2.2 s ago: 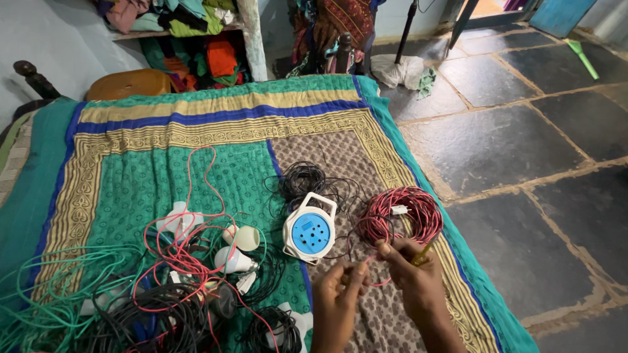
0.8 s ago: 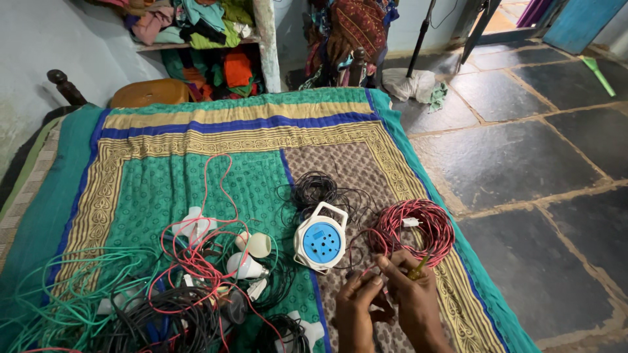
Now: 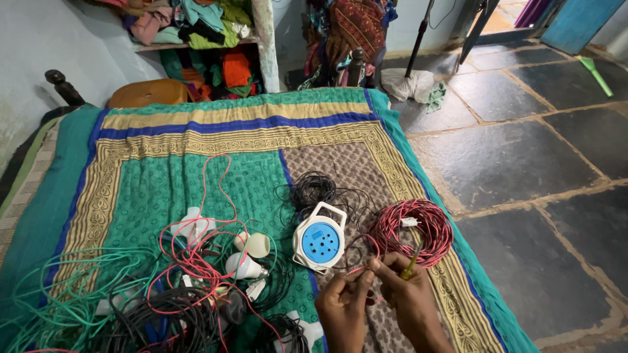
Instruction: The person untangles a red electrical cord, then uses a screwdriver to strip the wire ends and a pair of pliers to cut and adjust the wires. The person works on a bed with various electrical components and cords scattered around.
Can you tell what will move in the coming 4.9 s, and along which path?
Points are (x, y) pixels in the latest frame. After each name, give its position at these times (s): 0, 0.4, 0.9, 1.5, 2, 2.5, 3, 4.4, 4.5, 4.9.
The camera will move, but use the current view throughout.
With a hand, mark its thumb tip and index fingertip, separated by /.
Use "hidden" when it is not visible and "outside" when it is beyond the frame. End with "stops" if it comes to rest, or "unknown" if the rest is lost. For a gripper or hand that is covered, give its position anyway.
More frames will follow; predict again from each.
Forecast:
yellow-handled screwdriver: (409, 268) (406, 269) (388, 256) (386, 261) (390, 258) (400, 261) (399, 267) (405, 267) (427, 254) (414, 264)
thin red cord with black connector: (367, 267) (366, 263) (358, 267) (352, 264) (355, 267) (359, 267) (360, 267) (362, 262) (383, 258) (371, 259)
left hand: (369, 273)/(368, 268) (363, 274)/(372, 273) (364, 282)/(366, 283) (341, 272)/(353, 275) (349, 284)/(352, 270) (357, 289)/(353, 274) (352, 282)/(356, 284) (353, 285)/(361, 295) (350, 289)/(357, 301) (361, 286)/(349, 268)
right hand: (376, 261)/(379, 273) (372, 261)/(370, 262) (365, 258)/(363, 264) (363, 262)/(361, 266) (364, 260)/(363, 275) (370, 259)/(372, 269) (366, 265)/(368, 272) (377, 257)/(379, 267) (393, 246)/(392, 256) (383, 257)/(380, 265)

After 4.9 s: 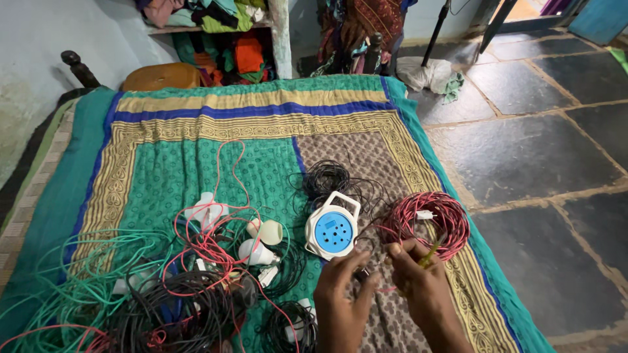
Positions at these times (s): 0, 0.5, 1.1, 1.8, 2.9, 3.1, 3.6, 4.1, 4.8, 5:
yellow-handled screwdriver: (429, 256) (425, 258) (423, 258) (419, 262) (409, 270) (408, 271) (414, 264) stops
thin red cord with black connector: (385, 250) (381, 255) (378, 257) stops
left hand: (374, 276)/(363, 258) (373, 270)/(370, 261) (367, 276)/(372, 268) (372, 272)/(371, 267) (367, 277)/(367, 276) (369, 278)/(364, 273) (362, 271)/(357, 261) (356, 268)/(363, 268) (363, 276)/(372, 271) (363, 276)/(371, 272)
right hand: (397, 248)/(394, 256) (393, 250)/(390, 258) (390, 249)/(388, 260) (386, 252)/(383, 261) (376, 262)/(377, 270) (375, 263)/(379, 270) (383, 256)/(385, 270) (387, 252)/(385, 264) stops

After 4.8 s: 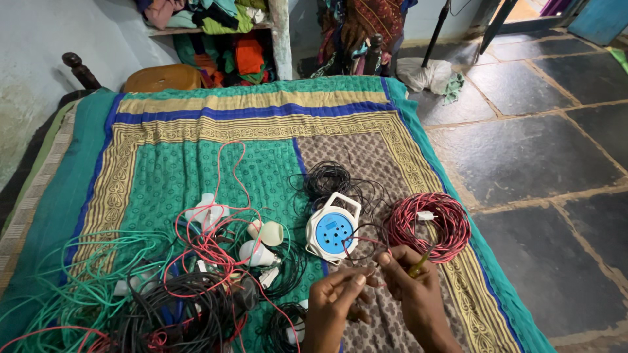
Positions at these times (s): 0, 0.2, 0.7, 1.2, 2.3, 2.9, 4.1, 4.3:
left hand: (362, 278)/(371, 273) (362, 277)/(371, 273) (368, 278)/(364, 268) (368, 278)/(367, 266) (377, 274)/(372, 267) (364, 272)/(378, 272) (377, 287)/(373, 281) (376, 286)/(369, 272)
right hand: (386, 256)/(384, 265) (385, 257)/(382, 264) (386, 257)/(383, 263) (390, 254)/(387, 265) (387, 260)/(387, 270) (381, 267)/(378, 272) (384, 263)/(394, 281) (385, 260)/(392, 278)

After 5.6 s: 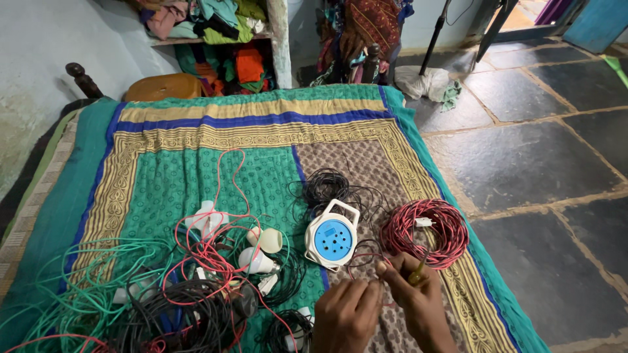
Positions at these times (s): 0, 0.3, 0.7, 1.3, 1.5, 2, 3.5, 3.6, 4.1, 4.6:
yellow-handled screwdriver: (417, 274) (418, 273) (418, 276) (425, 267) (410, 273) (416, 272) (417, 262) (416, 261) (418, 256) (419, 256)
thin red cord with black connector: (379, 265) (379, 265) (380, 262) (382, 253) (373, 261) (376, 262) (378, 255) (376, 254) (378, 248) (360, 249)
left hand: (379, 291)/(371, 288) (381, 288)/(372, 290) (380, 287)/(375, 292) (367, 278)/(364, 278) (367, 266)/(371, 269) (376, 274)/(383, 286) (378, 271)/(373, 275) (377, 272)/(373, 277) (374, 273)/(370, 251) (299, 248)/(302, 243)
right hand: (383, 266)/(393, 283) (382, 264)/(394, 281) (385, 262)/(393, 279) (393, 252)/(397, 269) (380, 264)/(375, 273) (387, 260)/(384, 272) (386, 251)/(385, 265) (384, 250)/(385, 265) (390, 250)/(386, 260) (396, 248)/(388, 261)

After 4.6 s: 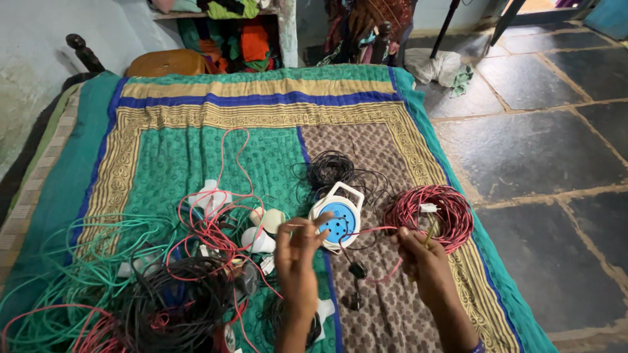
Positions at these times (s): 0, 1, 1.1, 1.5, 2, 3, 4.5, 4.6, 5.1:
yellow-handled screwdriver: (428, 239) (399, 284) stops
blue-handled pliers: hidden hidden hidden (203, 204) (203, 204) (183, 204) (328, 61) (337, 100) (363, 232)
thin red cord with black connector: (368, 230) (284, 275) (278, 274) (267, 274) (224, 265) (216, 267) (333, 247) (336, 262) (368, 265)
left hand: (308, 227)/(310, 223) (246, 255)/(247, 246) (242, 255)/(243, 248) (213, 261)/(218, 254) (193, 259)/(200, 256) (196, 261)/(201, 257) (281, 249)/(280, 242) (286, 237)/(285, 230) (346, 240)/(353, 224)
right hand: (404, 230)/(396, 244) (378, 271)/(384, 259) (380, 256)/(387, 239) (280, 207)/(282, 204) (206, 187)/(205, 184) (202, 208)/(211, 206) (359, 46)/(365, 39) (383, 80)/(385, 74) (415, 243)/(410, 235)

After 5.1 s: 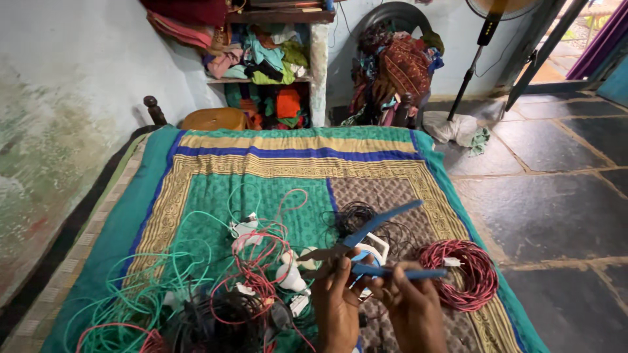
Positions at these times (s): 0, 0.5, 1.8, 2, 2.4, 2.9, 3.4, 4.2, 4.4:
blue-handled pliers: (355, 253) (354, 269) (395, 294) (394, 296) (397, 296) (401, 299) (400, 308) (468, 289) (423, 290)
thin red cord with black connector: (361, 284) hidden (359, 290) (359, 290) (360, 291) (362, 276) (360, 257) (312, 226) (333, 240)
left hand: (343, 261)/(351, 250) (352, 272)/(355, 272) (349, 276)/(350, 269) (352, 278)/(354, 271) (353, 277)/(355, 273) (352, 270)/(351, 264) (336, 259)/(347, 253) (286, 214)/(287, 211) (313, 225)/(315, 224)
right hand: (403, 270)/(399, 264) (364, 309)/(371, 274) (410, 326)/(407, 303) (412, 328)/(407, 304) (413, 328)/(408, 305) (424, 331)/(411, 312) outside (471, 338)/(466, 319) (434, 321)/(426, 312)

